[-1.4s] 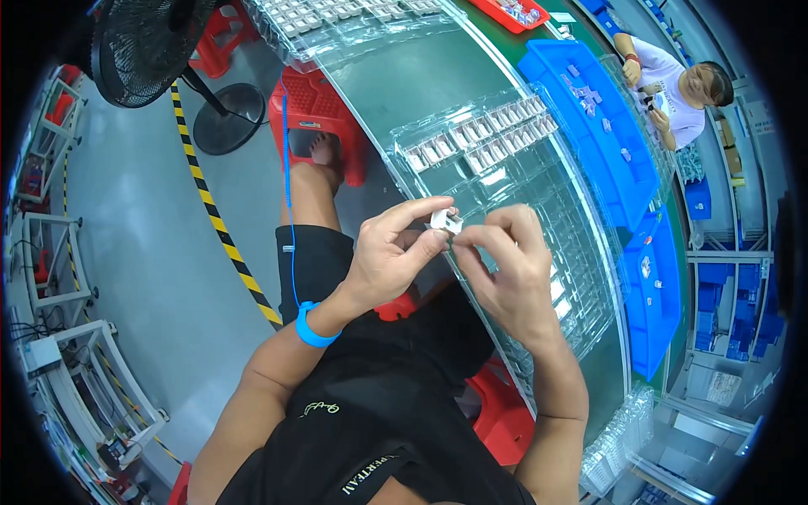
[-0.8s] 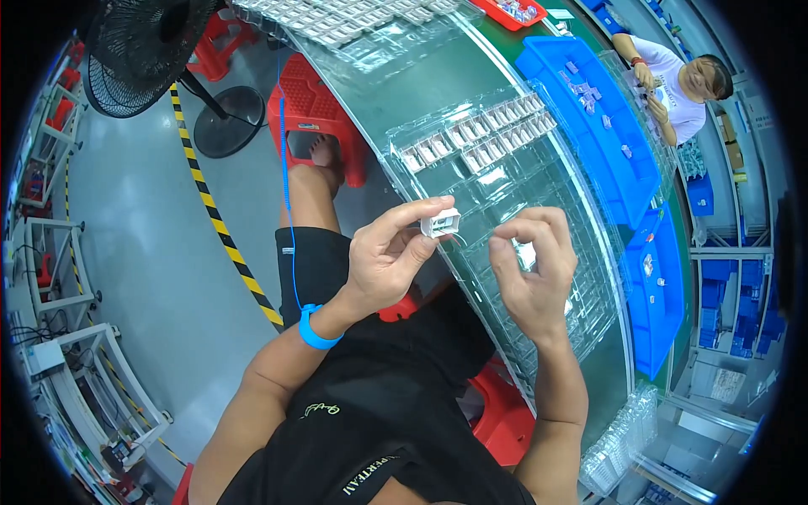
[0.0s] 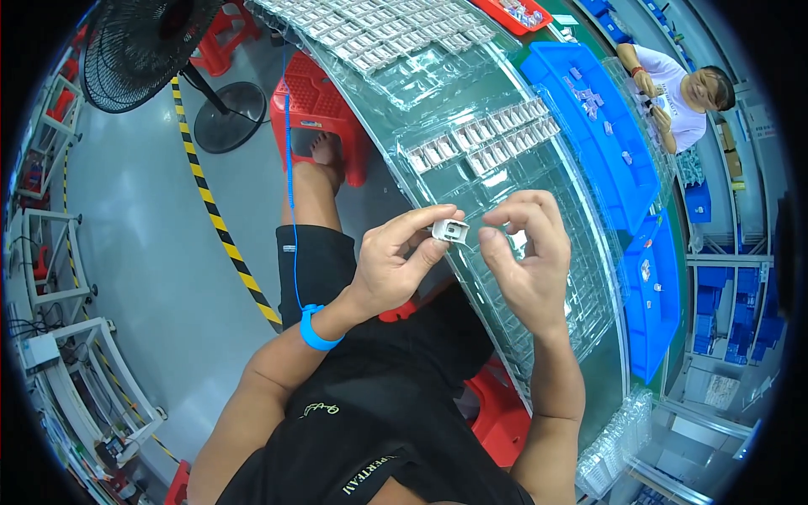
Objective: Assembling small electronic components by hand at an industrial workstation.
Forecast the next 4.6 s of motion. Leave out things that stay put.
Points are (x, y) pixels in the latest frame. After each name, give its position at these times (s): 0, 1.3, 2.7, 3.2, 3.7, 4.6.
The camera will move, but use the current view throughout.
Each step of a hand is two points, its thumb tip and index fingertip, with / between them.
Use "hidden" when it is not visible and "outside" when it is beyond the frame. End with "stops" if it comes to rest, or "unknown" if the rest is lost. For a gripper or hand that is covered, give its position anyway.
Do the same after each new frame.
small white plastic housing with wires: (451, 231) (406, 207) (446, 228) (458, 218) (487, 220) (534, 217)
small white plastic housing with wires: (478, 163) (474, 164) (456, 238) (451, 240) (476, 241) (514, 226)
left hand: (446, 242)/(453, 208) (399, 204)/(416, 180) (444, 230)/(464, 225) (453, 221)/(475, 208) (464, 209)/(492, 198) (528, 215)/(522, 196)
right hand: (480, 238)/(486, 224) (479, 163)/(486, 164) (475, 235)/(474, 226) (476, 238)/(481, 230) (494, 238)/(495, 233) (533, 242)/(529, 237)

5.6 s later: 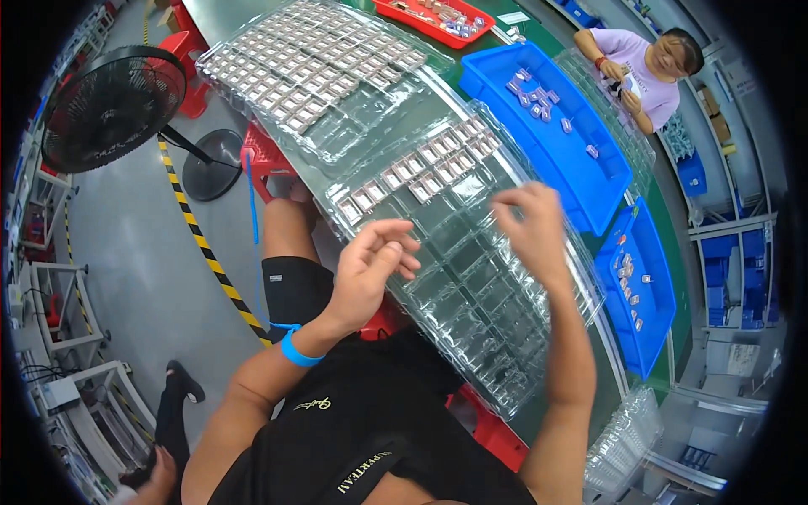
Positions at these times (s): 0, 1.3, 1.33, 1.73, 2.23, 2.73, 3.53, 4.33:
small white plastic housing with wires: (420, 191) (430, 259) (429, 258) (428, 259) (439, 272) (454, 279) (463, 274) (474, 271)
small white plastic housing with wires: (432, 183) (440, 237) (441, 235) (441, 235) (460, 248) (477, 258) (472, 240) (487, 252)
left hand: (395, 243)/(409, 225) (421, 215)/(447, 229) (421, 214)/(448, 228) (423, 214)/(448, 228) (448, 230)/(466, 241) (461, 246)/(481, 251) (461, 228)/(482, 243) (475, 230)/(483, 243)
right hand: (506, 207)/(508, 203) (453, 235)/(457, 226) (455, 234)/(459, 225) (463, 230)/(465, 226) (474, 260)/(478, 245) (495, 276)/(499, 263) (495, 273)/(498, 269) (511, 265)/(512, 257)

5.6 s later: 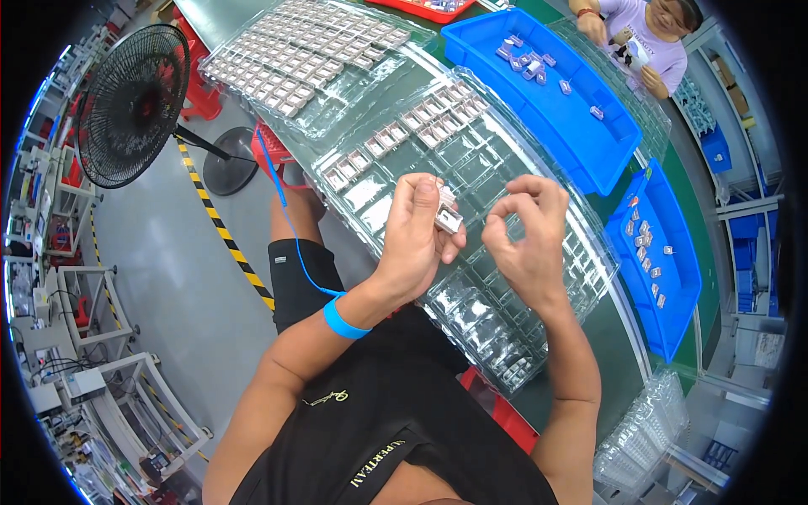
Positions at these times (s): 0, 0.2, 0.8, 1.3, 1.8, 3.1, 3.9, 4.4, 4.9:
small white plastic housing with wires: (448, 220) (454, 229) (475, 249) hidden hidden hidden hidden hidden hidden
small white plastic housing with wires: (446, 196) (443, 202) (471, 219) hidden hidden hidden hidden hidden hidden
small white plastic housing with wires: (428, 138) (428, 138) (428, 138) (428, 138) (428, 138) (428, 138) (428, 138) (438, 145) (407, 186)
small white plastic housing with wires: (438, 130) (438, 130) (438, 130) (438, 130) (438, 130) (438, 130) (438, 130) (433, 147) (425, 173)
left hand: (424, 180)/(439, 187) (427, 199)/(440, 191) (447, 218)/(469, 204) (552, 262)/(549, 257) (577, 276)/(569, 264) (520, 300)/(532, 288) (344, 160)/(360, 153) (342, 176)/(359, 170) (393, 156)/(429, 152)
right hand: (488, 224)/(494, 218) (468, 245)/(471, 239) (493, 268)/(500, 261) (560, 323)/(569, 324) (564, 297)/(567, 297) (669, 275)/(675, 275) (553, 202)/(557, 197) (453, 141)/(460, 141) (432, 177)/(439, 176)

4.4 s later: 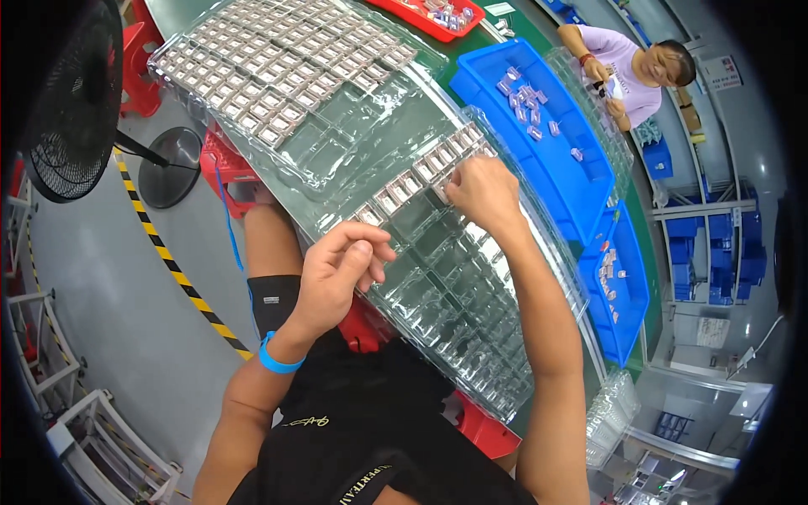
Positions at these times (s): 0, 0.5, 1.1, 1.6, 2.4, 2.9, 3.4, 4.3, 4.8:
small white plastic housing with wires: (443, 192) (454, 272) (478, 294) (469, 313) (448, 332) (439, 333) (438, 350) (485, 337) (504, 348)
small white plastic housing with wires: (452, 205) (454, 241) (464, 260) (459, 273) (438, 286) (431, 287) (431, 311) (477, 301) (492, 317)
left hand: (364, 244)/(382, 236) (437, 235)/(463, 222) (468, 268)/(480, 258) (453, 282)/(473, 270) (430, 301)/(453, 284) (418, 309)/(444, 283) (432, 335)/(435, 301) (486, 318)/(491, 293) (509, 334)/(508, 308)
right hand: (457, 187)/(462, 186) (479, 262)/(484, 260) (494, 289)/(497, 282) (489, 303)/(488, 293) (470, 322)/(470, 310) (482, 327)/(481, 320) (452, 339)/(455, 327) (523, 317)/(522, 309) (528, 327)/(527, 315)

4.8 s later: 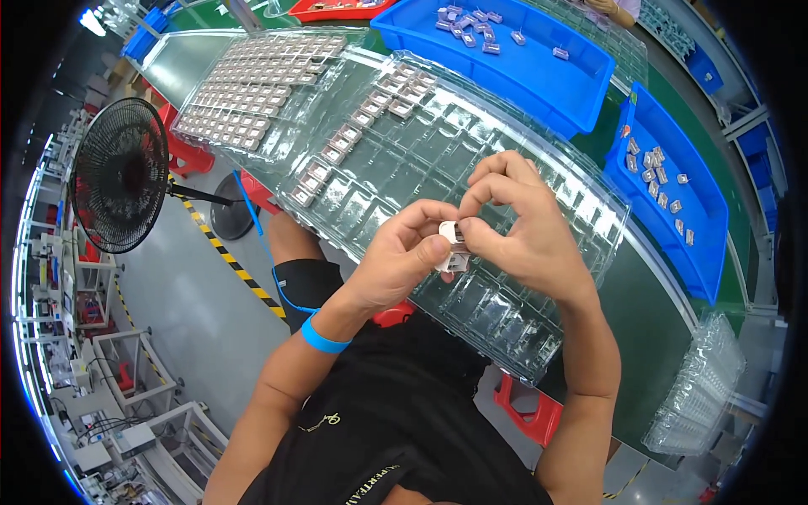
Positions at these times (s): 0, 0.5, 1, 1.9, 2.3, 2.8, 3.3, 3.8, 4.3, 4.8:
small white plastic housing with wires: (454, 261) (446, 253) (446, 237) (444, 248) (446, 245) (431, 234) (431, 227) (441, 247) (458, 237) (681, 203)
small white plastic housing with wires: (451, 232) (452, 228) (441, 208) (438, 219) (437, 220) (414, 211) (417, 207) (435, 224) (461, 211) (683, 194)
left hand: (440, 236)/(459, 214) (426, 223)/(454, 207) (417, 217)/(436, 186) (418, 240)/(433, 196) (426, 246)/(431, 198) (404, 243)/(403, 188) (412, 238)/(407, 189) (428, 235)/(439, 202) (422, 232)/(437, 184) (250, 428)/(267, 409)
right hand: (472, 226)/(472, 212) (490, 222)/(488, 215) (459, 255)/(460, 245) (475, 269)/(470, 252) (471, 259)/(468, 252) (472, 251)/(481, 233) (462, 269)/(462, 260) (466, 238)/(464, 229) (485, 229)/(491, 224) (689, 199)/(689, 199)

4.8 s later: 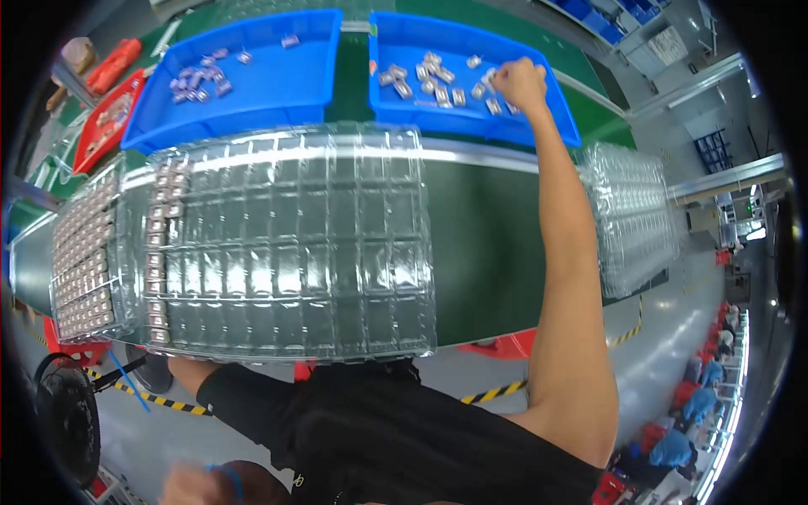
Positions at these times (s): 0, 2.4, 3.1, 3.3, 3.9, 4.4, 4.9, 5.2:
small white plastic housing with wires: (174, 210) (223, 264) (260, 280) (251, 291) (224, 352) (224, 353) (221, 361) (228, 354)
right hand: (497, 77)/(499, 77) (247, 258)/(253, 251) (287, 274)/(290, 269) (278, 288)/(281, 285) (253, 347)/(250, 342) (262, 338)/(256, 329) (242, 338)/(233, 328) (251, 328)/(246, 317)

